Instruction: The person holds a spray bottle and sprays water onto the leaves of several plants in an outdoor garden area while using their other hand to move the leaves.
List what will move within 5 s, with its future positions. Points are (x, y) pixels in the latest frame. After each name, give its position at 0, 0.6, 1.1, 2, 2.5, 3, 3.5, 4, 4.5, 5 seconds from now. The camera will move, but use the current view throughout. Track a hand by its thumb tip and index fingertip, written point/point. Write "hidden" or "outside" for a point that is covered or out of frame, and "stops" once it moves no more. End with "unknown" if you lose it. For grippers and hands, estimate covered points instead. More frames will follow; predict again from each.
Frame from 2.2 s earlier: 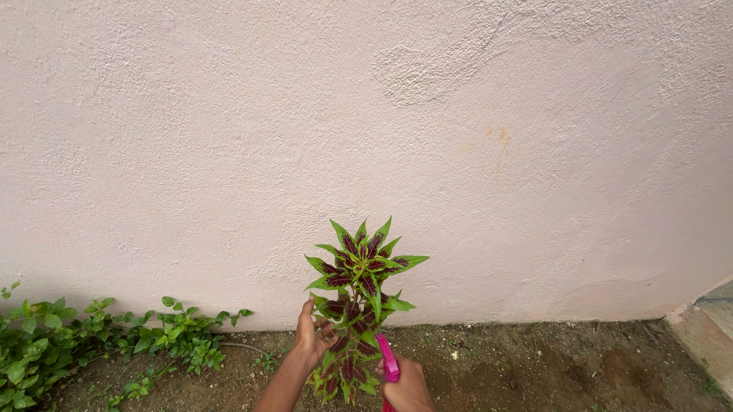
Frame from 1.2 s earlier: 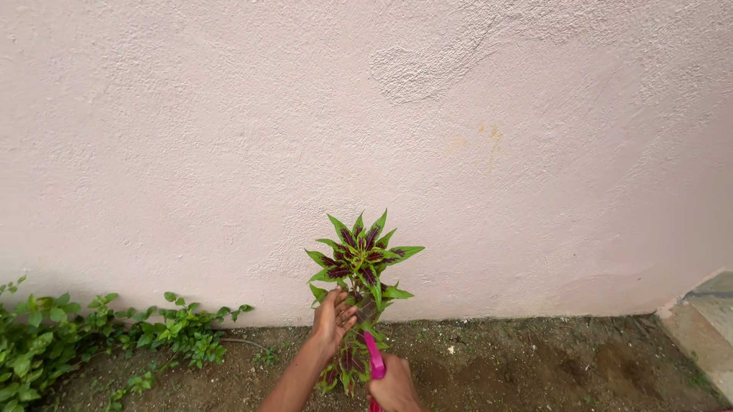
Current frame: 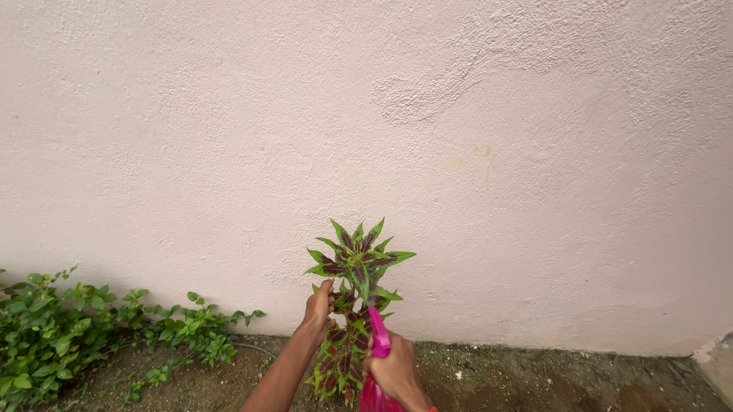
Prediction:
pink spray bottle: (379, 357) (361, 361) (358, 365) (375, 346) (380, 356) (375, 377) (384, 379) (390, 368) (392, 369) (384, 386)
left hand: (331, 281)/(331, 289) (332, 284)/(306, 276) (326, 281)/(318, 274) (321, 259)/(321, 262) (310, 274)/(331, 283) (329, 299)/(342, 310) (329, 302)/(328, 314) (335, 303)/(336, 304) (346, 320)/(343, 313) (338, 335)/(332, 310)
right hand: (371, 362)/(368, 351) (350, 372)/(349, 354) (352, 373)/(348, 357) (369, 347)/(363, 337) (372, 366)/(368, 347) (358, 370)/(371, 344) (374, 377)/(371, 378) (384, 351)/(379, 351) (385, 363)/(380, 363) (382, 386)/(376, 388)

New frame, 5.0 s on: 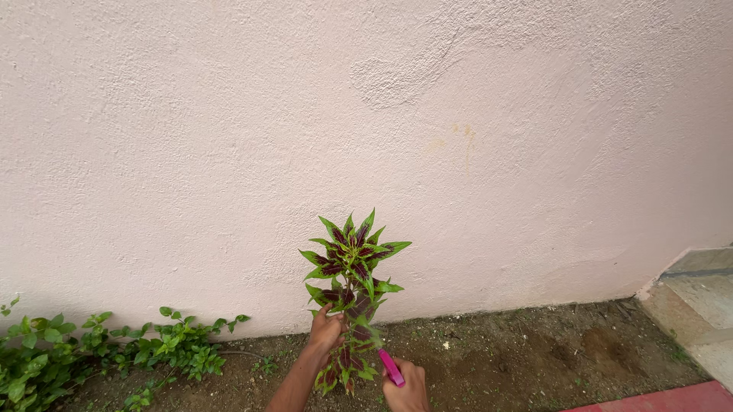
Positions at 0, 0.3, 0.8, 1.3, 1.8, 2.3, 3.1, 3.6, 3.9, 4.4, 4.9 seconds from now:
pink spray bottle: (394, 373) (391, 374) (393, 374) (393, 377) (395, 372) (391, 367) (403, 357) (409, 358) stops
left hand: (341, 330)/(328, 305) (338, 334)/(324, 309) (337, 325)/(320, 308) (338, 327)/(326, 308) (338, 326)/(328, 302) (343, 322)/(340, 299) (337, 314)/(327, 289) (338, 316)/(326, 292) (340, 314)/(328, 293) (343, 320)/(330, 296) (335, 330)/(319, 307)
right hand: (391, 373)/(386, 376) (387, 375)/(380, 377) (390, 371)/(382, 372) (388, 379)/(383, 381) (387, 373)/(379, 372) (383, 366)/(376, 365) (397, 344)/(388, 334) (402, 347)/(392, 334) (406, 348)/(398, 352) (410, 345)/(405, 347) (403, 335)/(400, 337)

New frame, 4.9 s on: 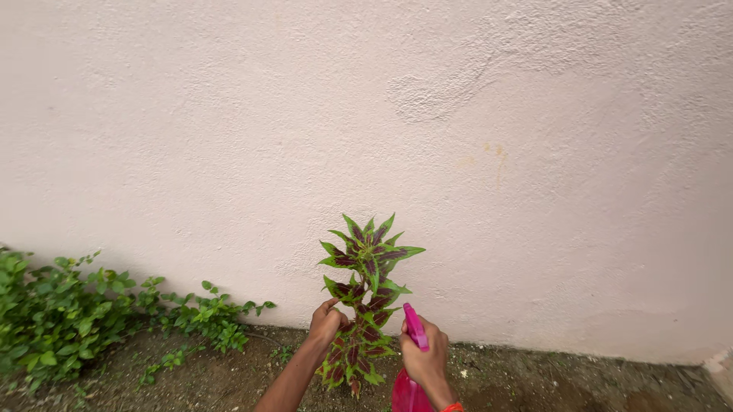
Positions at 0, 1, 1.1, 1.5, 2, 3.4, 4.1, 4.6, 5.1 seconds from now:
pink spray bottle: (413, 359) (213, 362) (182, 362) (119, 341) (55, 322) outside (36, 352) (72, 372) (87, 378)
left hand: (344, 322)/(335, 301) (123, 331)/(119, 311) (93, 337)/(83, 317) outside outside outside outside outside outside
right hand: (407, 337)/(403, 339) (202, 336)/(200, 318) (171, 337)/(171, 319) (108, 316)/(107, 317) (45, 323)/(38, 326) outside (27, 354)/(38, 341) (64, 364)/(69, 366) (88, 377)/(88, 376)

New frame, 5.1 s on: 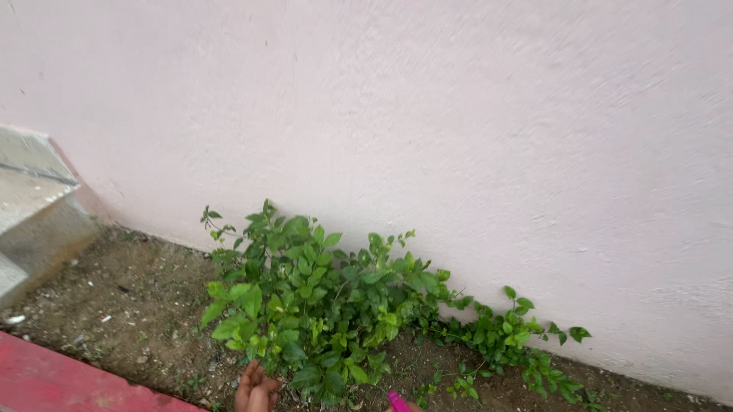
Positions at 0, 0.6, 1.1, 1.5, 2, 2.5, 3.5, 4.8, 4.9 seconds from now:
pink spray bottle: (400, 404) outside outside outside outside outside outside outside outside
left hand: (270, 379)/(256, 364) (265, 366)/(250, 335) (282, 357)/(276, 331) (306, 362)/(287, 331) (288, 344)/(290, 335) (294, 346)/(294, 338) (314, 351)/(307, 357) (298, 354)/(290, 335) (293, 355)/(287, 337)
right hand: (403, 404)/(396, 399) outside outside outside outside outside outside outside outside

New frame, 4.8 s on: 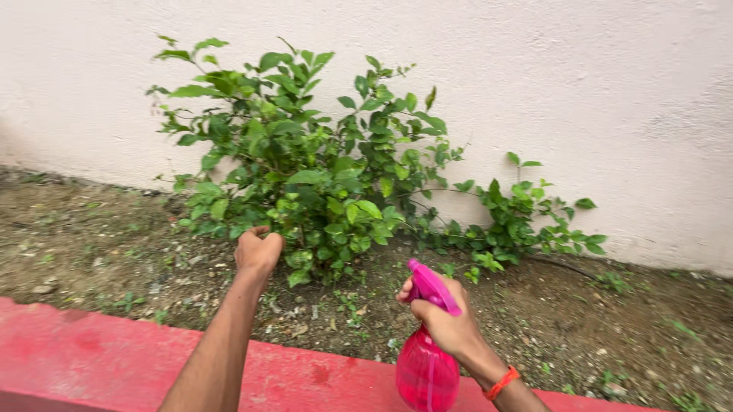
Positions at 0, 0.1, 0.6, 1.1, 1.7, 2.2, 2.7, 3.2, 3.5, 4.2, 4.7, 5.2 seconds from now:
pink spray bottle: (428, 343) (416, 345) (379, 358) (368, 338) (387, 337) (423, 338) (446, 318) (453, 301) (446, 317) (395, 330) (368, 324) (281, 308)
left hand: (277, 241)/(263, 229) (271, 240)/(259, 229) (234, 228)/(238, 246) (250, 217)/(252, 233) (277, 214)/(288, 238) (272, 228)/(263, 241) (280, 241)/(278, 252) (286, 247)/(281, 254) (280, 251)/(278, 257) (255, 252)/(260, 256) (230, 245)/(223, 253) (232, 236)/(231, 248)
right hand: (413, 303)/(406, 289) (402, 310)/(389, 295) (353, 333)/(343, 319) (354, 294)/(347, 286) (373, 293)/(364, 281) (410, 291)/(401, 282) (446, 271)/(438, 266) (457, 253)/(449, 248) (439, 274)/(428, 261) (379, 292)/(367, 279) (332, 309)/(329, 289) (263, 256)/(264, 253)

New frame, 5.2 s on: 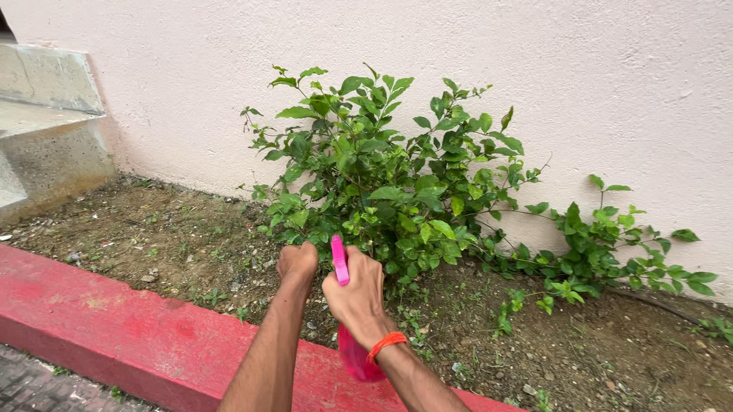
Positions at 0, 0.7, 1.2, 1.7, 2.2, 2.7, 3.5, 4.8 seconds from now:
pink spray bottle: (355, 318) (390, 316) (456, 323) (483, 341) (525, 335) (525, 317) (490, 326) (410, 343)
left hand: (307, 245)/(304, 256) (345, 277)/(347, 269) (389, 286)/(387, 281) (413, 293)/(397, 268) (405, 287)/(395, 270) (405, 286)/(394, 268) (402, 287)/(414, 253) (327, 268)/(331, 242)
right hand: (341, 267)/(341, 263) (378, 263)/(375, 258) (439, 271)/(433, 265) (464, 284)/(460, 287) (518, 278)/(506, 279) (525, 268)/(512, 259) (486, 276)/(474, 272) (386, 303)/(386, 300)

